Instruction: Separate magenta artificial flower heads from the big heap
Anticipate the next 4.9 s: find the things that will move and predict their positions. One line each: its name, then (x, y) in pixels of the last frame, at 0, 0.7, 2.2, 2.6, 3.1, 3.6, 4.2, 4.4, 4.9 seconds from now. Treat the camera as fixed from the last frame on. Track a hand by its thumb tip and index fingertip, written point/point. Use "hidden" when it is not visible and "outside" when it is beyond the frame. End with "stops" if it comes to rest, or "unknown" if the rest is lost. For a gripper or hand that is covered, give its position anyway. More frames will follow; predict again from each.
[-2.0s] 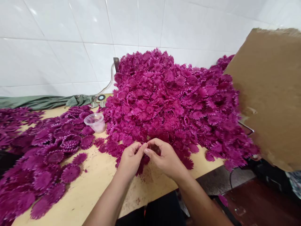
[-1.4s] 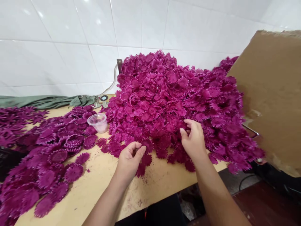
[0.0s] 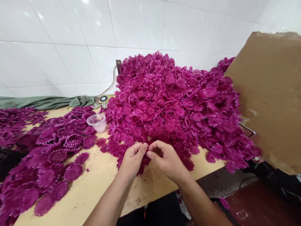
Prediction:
stack of magenta flower heads: (146, 151) (140, 152) (145, 153) (147, 151) (133, 150) (140, 148) (149, 151) (145, 145) (150, 146)
magenta flower head: hidden hidden hidden hidden (177, 131) (158, 148) hidden hidden hidden
left hand: (149, 143)/(145, 155) (151, 148)/(145, 154) (150, 150)/(144, 156) (150, 145)/(144, 157) (140, 145)/(135, 152) (145, 144)/(146, 143) (155, 149)/(157, 149) (145, 140)/(146, 143) (156, 146)/(153, 142)
right hand: (148, 151)/(149, 152) (170, 139)/(167, 137) (156, 152)/(156, 148) (147, 157)/(149, 156) (177, 132)/(179, 133) (158, 149)/(158, 141) (154, 142)/(157, 140) (152, 144)/(155, 142) (151, 145)/(151, 138)

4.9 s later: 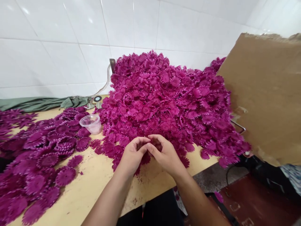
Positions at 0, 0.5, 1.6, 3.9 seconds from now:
stack of magenta flower heads: (146, 146) (149, 145) (125, 153) (146, 158)
left hand: (152, 145)/(149, 142) (148, 142)/(149, 138) (130, 149)/(134, 146) (135, 162)/(132, 173)
right hand: (147, 145)/(147, 138) (153, 142)/(155, 135) (159, 131)/(159, 122) (152, 154)/(154, 169)

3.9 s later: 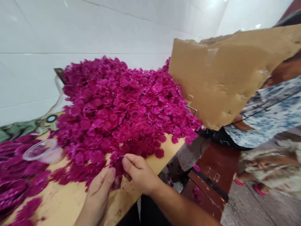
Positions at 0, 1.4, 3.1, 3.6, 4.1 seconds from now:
right hand: (120, 159)/(127, 173) (97, 155)/(104, 130) (121, 139)/(109, 130) (127, 130)/(105, 126) (138, 120)/(120, 115)

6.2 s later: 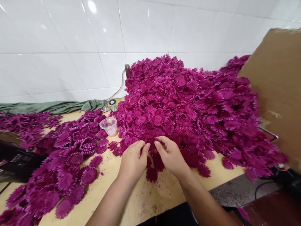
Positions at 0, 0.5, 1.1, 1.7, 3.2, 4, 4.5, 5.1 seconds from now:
stack of magenta flower heads: (152, 146) (153, 145) (152, 145) (154, 146) (166, 150) (158, 150) (168, 148) (162, 147)
left hand: (148, 144)/(144, 155) (148, 145)/(147, 155) (150, 144)/(153, 140) (150, 147)/(154, 147) (139, 136)/(138, 132) (156, 140)/(153, 143) (138, 136)/(138, 130) (160, 145)/(162, 145)
right hand: (155, 142)/(152, 142) (154, 143)/(154, 147) (156, 136)/(156, 148) (152, 143)/(153, 148) (164, 149)/(161, 147) (156, 149)/(155, 149) (166, 147)/(164, 147) (159, 145)/(161, 151)

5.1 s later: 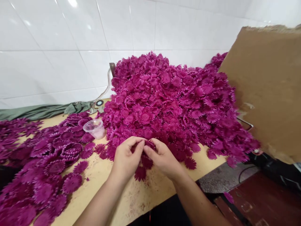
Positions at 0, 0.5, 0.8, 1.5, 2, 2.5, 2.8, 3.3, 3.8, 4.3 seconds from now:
stack of magenta flower heads: (147, 145) (160, 147) (154, 146) (156, 149) (149, 144) (148, 158) (161, 144) (154, 144) (153, 145) (166, 145)
left hand: (146, 143)/(148, 143) (130, 135)/(128, 128) (153, 148)/(153, 140) (126, 125)/(120, 125) (152, 143)/(153, 137) (124, 123)/(126, 125) (130, 132)/(133, 127) (152, 148)/(155, 138) (148, 139)/(148, 140) (144, 132)/(138, 128)
right hand: (143, 144)/(147, 150) (154, 148)/(153, 145) (155, 137)/(159, 150) (151, 152)/(150, 151) (151, 135)/(153, 146) (144, 160)/(147, 161) (156, 147)/(156, 143) (154, 141)/(155, 149) (149, 147)/(153, 152) (162, 146)/(162, 146)

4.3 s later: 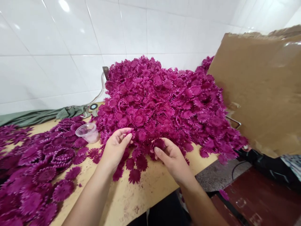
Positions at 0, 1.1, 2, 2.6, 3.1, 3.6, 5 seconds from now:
stack of magenta flower heads: (159, 146) (146, 143) (146, 152) (152, 170) (149, 143) (155, 139) (150, 151)
magenta flower head: hidden hidden (139, 143) (133, 124) hidden hidden hidden
magenta flower head: hidden hidden hidden hidden hidden (142, 134) (142, 143)
left hand: (137, 134)/(131, 130) (143, 140)/(146, 140) (140, 136)/(135, 143) (134, 124)/(131, 125) (148, 133)/(140, 145) (139, 127)/(136, 139) (147, 138)/(139, 147)
right hand: (154, 146)/(155, 146) (146, 144)/(148, 150) (143, 151)/(149, 158) (151, 173)/(149, 178) (148, 143)/(146, 144) (154, 138)/(151, 140) (150, 153)/(144, 153)

